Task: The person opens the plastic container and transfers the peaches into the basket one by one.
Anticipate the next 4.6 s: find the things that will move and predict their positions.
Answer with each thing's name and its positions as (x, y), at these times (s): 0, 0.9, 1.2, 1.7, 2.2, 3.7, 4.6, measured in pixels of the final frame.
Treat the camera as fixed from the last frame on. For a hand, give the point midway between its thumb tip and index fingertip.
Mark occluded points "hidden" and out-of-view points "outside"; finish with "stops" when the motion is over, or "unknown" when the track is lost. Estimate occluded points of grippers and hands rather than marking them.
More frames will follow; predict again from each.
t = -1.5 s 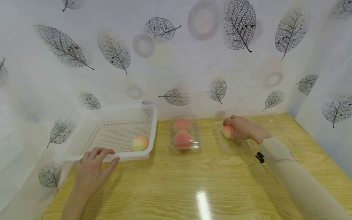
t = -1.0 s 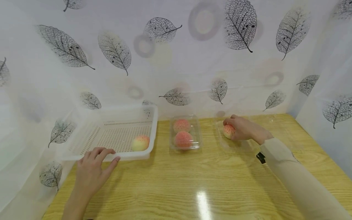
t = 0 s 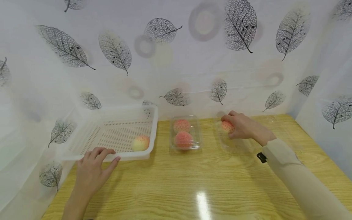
pink and yellow peach: (227, 126) (220, 125) (217, 126) (211, 127) (205, 128) (180, 129) (163, 130)
right hand: (226, 128) (219, 127) (216, 127) (210, 129) (203, 131) (178, 131) (161, 132)

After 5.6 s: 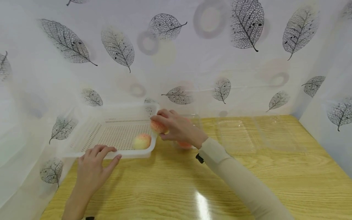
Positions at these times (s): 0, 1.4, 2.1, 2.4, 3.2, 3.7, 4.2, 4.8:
pink and yellow peach: (158, 126) (141, 120) (143, 125) (143, 126) (143, 128) stops
right hand: (156, 128) (139, 122) (140, 127) (139, 128) (140, 129) (140, 129) (139, 130) (136, 127)

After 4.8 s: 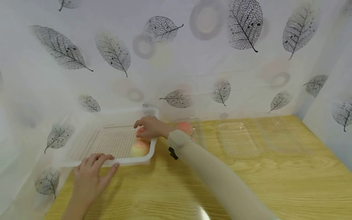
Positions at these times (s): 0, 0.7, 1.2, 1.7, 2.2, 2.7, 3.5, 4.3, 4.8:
right hand: (135, 132) (136, 136) (138, 137) (140, 135) (146, 134) (157, 132) (175, 132) (178, 138) (179, 140)

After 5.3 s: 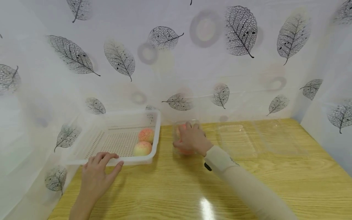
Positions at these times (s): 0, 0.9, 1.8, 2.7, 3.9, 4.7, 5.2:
clear plastic clamshell container: (188, 139) (189, 149) (193, 153) (193, 155) (194, 151) stops
left hand: (120, 161) (120, 162) (118, 162) (173, 176) (194, 168) (200, 166) (201, 166)
right hand: (177, 137) (194, 156) (194, 154) (199, 158) (218, 166) stops

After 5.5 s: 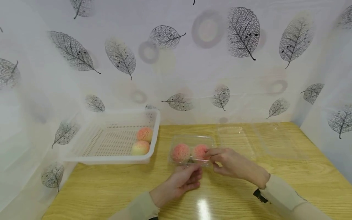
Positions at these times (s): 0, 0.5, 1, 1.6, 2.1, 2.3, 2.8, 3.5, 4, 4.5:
left hand: (201, 168) (203, 167) (182, 164) (175, 158) stops
right hand: (214, 166) (212, 162) (216, 161) (212, 159) (202, 155) (200, 153) (196, 153) (196, 152) (196, 144) (197, 143)

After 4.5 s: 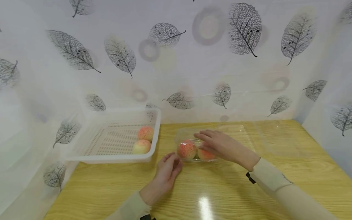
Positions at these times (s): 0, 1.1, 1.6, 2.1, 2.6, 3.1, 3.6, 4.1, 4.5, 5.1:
left hand: (176, 155) (177, 157) (176, 156) (176, 157) (173, 160) (172, 160) (171, 161) (176, 165) stops
right hand: (198, 142) (211, 117) (212, 119) (212, 120) (209, 125) (207, 129) (209, 134) (209, 136) (206, 141) (202, 154)

